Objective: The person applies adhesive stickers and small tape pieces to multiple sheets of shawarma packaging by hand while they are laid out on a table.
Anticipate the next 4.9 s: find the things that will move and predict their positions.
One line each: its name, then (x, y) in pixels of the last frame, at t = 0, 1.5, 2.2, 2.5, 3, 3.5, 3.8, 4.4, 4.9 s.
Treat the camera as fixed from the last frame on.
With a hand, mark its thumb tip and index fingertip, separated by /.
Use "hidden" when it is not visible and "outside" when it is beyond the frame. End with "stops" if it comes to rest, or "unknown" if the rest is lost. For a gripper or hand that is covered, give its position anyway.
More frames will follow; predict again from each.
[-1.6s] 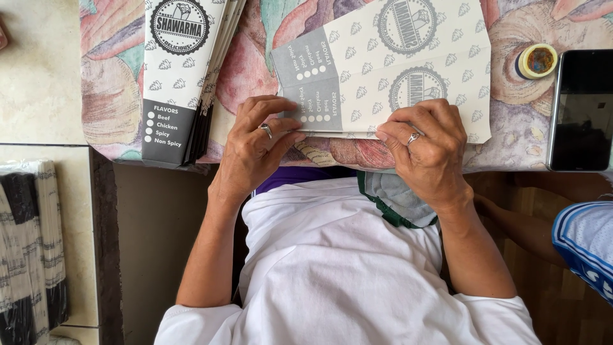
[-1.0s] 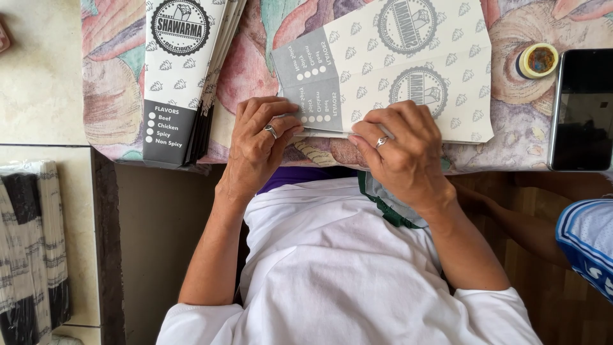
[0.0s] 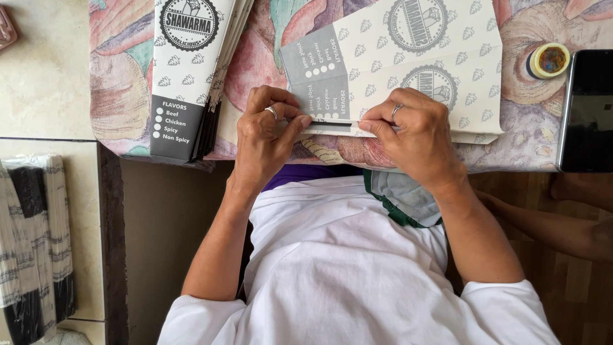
small dark jar with yellow lid: (549, 61) (549, 61) (549, 61) (549, 61) (549, 61) (549, 61) (549, 61) (549, 61) (489, 100)
left hand: (310, 114)/(301, 122) (321, 141)/(334, 120) (369, 174)/(366, 123) (371, 187)/(384, 122) (373, 188)/(408, 120) (374, 186)/(407, 120) (372, 185)/(406, 120) (368, 182)/(405, 119) (368, 181)/(405, 120)
right hand: (361, 116)/(365, 122) (377, 119)/(382, 119) (395, 120)/(401, 118) (399, 121)/(414, 119) (427, 123)/(437, 120) (453, 126)/(466, 122) (455, 123)/(468, 117) (499, 125)/(506, 109) (465, 109)/(483, 101)

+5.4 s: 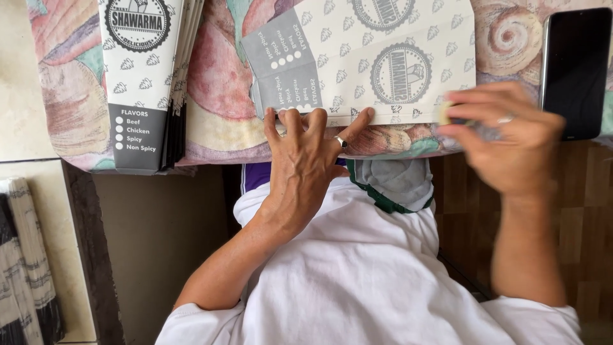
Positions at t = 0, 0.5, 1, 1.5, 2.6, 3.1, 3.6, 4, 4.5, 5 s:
small dark jar with yellow lid: (453, 113) (448, 112) (438, 108) (364, 118) (251, 113) (269, 107) (239, 105) (218, 104) stops
printed shawarma paper wrapper: (368, 58) (367, 60) (362, 58) (364, 56) (363, 62) (362, 60) (362, 59) (362, 59) (360, 61) (356, 55)
left hand: (345, 172)/(373, 109) (344, 169)/(374, 109) (333, 157)/(369, 110) (339, 157)/(314, 110) (263, 117)/(253, 106) (287, 114)/(280, 104) (240, 114)/(238, 98) (271, 121)/(280, 116) (268, 119)/(268, 133) (302, 109)/(305, 99)
right hand: (428, 122)/(442, 113) (423, 121)/(437, 111) (418, 127)/(430, 113) (343, 140)/(347, 112) (359, 124)/(361, 114) (358, 127)/(362, 114) (355, 132)/(359, 112) (355, 132)/(359, 113) (358, 119)/(363, 114) (357, 103)/(366, 114)

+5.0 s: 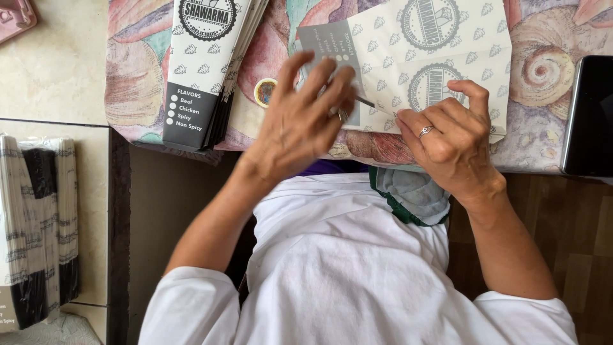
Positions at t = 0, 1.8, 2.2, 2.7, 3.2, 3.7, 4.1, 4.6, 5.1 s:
printed shawarma paper wrapper: (407, 61) (401, 58) (406, 80) (408, 80) (409, 79) (410, 81) stops
left hand: (350, 104)/(356, 94) (390, 134)/(373, 103) (391, 137)/(373, 106) (331, 95)/(338, 87) (337, 94)/(340, 91) (331, 94)/(342, 90) (335, 89)/(349, 91) (341, 103)/(346, 101) (362, 121)/(371, 98)

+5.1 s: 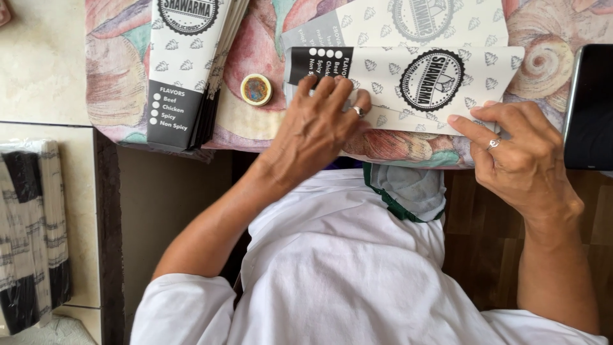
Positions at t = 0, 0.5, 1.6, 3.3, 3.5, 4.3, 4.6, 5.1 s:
small dark jar with yellow lid: (256, 89) (256, 89) (356, 54) (428, 41) (533, 40) (535, 99) stops
left hand: (354, 117)/(362, 93) (355, 156)/(392, 95) (343, 124)/(390, 97) (342, 124)/(391, 97) (343, 124)/(392, 96) (359, 129)/(394, 99) (374, 146)/(396, 100) (332, 120)/(396, 96)
right hand: (492, 124)/(452, 118) (498, 122)/(451, 109) (347, 63)/(341, 47) (395, 57)/(385, 39) (523, 47)/(538, 31) (516, 108)/(515, 102) (476, 119)/(478, 120) (479, 116)/(475, 121)

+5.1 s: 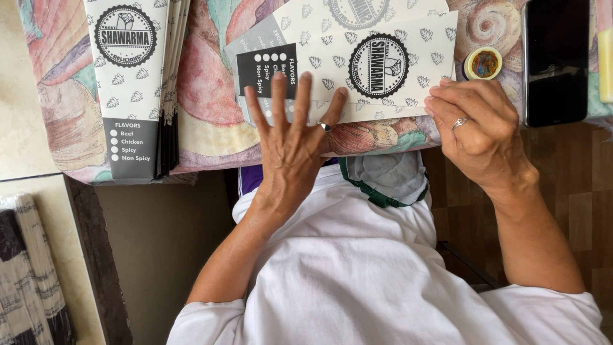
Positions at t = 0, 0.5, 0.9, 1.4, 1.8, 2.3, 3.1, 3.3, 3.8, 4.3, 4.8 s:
small dark jar with yellow lid: (483, 64) (477, 68) (407, 51) (227, 66) (430, 23) (246, 68) (410, 50) (306, 58) (368, 50) (472, 32) (473, 32)
printed shawarma paper wrapper: (350, 67) (347, 68) (335, 70) (334, 68) (338, 71) (341, 70) (333, 82) stops
left hand: (294, 123)/(343, 90) (357, 149)/(374, 97) (366, 138)/(367, 98) (336, 131)/(365, 104) (366, 134)/(367, 100) (369, 141)/(372, 100) (341, 151)/(362, 110) (339, 153)/(361, 111) (347, 158)/(363, 108) (324, 127)/(368, 104) (337, 109)/(365, 104)
right hand: (432, 94)/(428, 100) (463, 83)/(469, 59) (402, 63)/(400, 42) (233, 78)/(217, 72) (427, 28)/(430, 13) (250, 74)/(234, 68) (403, 63)/(406, 45) (306, 71)/(294, 54) (366, 57)/(359, 43) (469, 43)/(472, 19) (467, 46)/(468, 19)

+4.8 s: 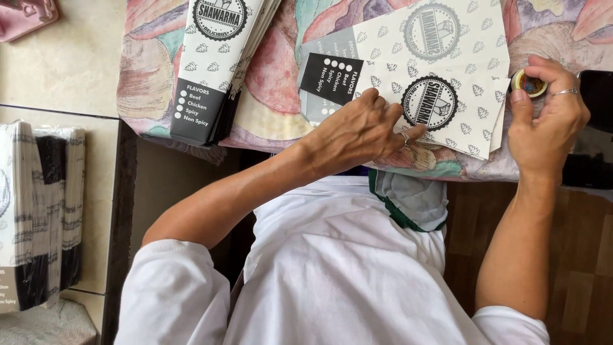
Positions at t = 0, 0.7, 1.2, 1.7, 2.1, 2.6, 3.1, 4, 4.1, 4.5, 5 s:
printed shawarma paper wrapper: (402, 96) (393, 59) (212, 43) (217, 44) (222, 44) (217, 50) stops
stack of flat shawarma wrapper sheets: (407, 50) (407, 50) (407, 50) (407, 50) (407, 50) (407, 77) stops
left hand: (389, 121)/(416, 122) (363, 69)/(388, 52) (253, 60)/(191, 41) (242, 84)/(206, 44) (251, 82)/(196, 14) (331, 139)/(308, 70) (325, 133)/(313, 72) (336, 131)/(322, 93) stops
right hand: (520, 94)/(528, 70) (517, 94)/(528, 70) (518, 93)/(530, 68) (515, 90)/(527, 76) (433, 141)/(444, 127) (457, 159)/(498, 114) (464, 153)/(497, 123) (420, 134)/(425, 126) (419, 132)/(424, 128) (421, 129)/(424, 130) (422, 126)/(426, 128)

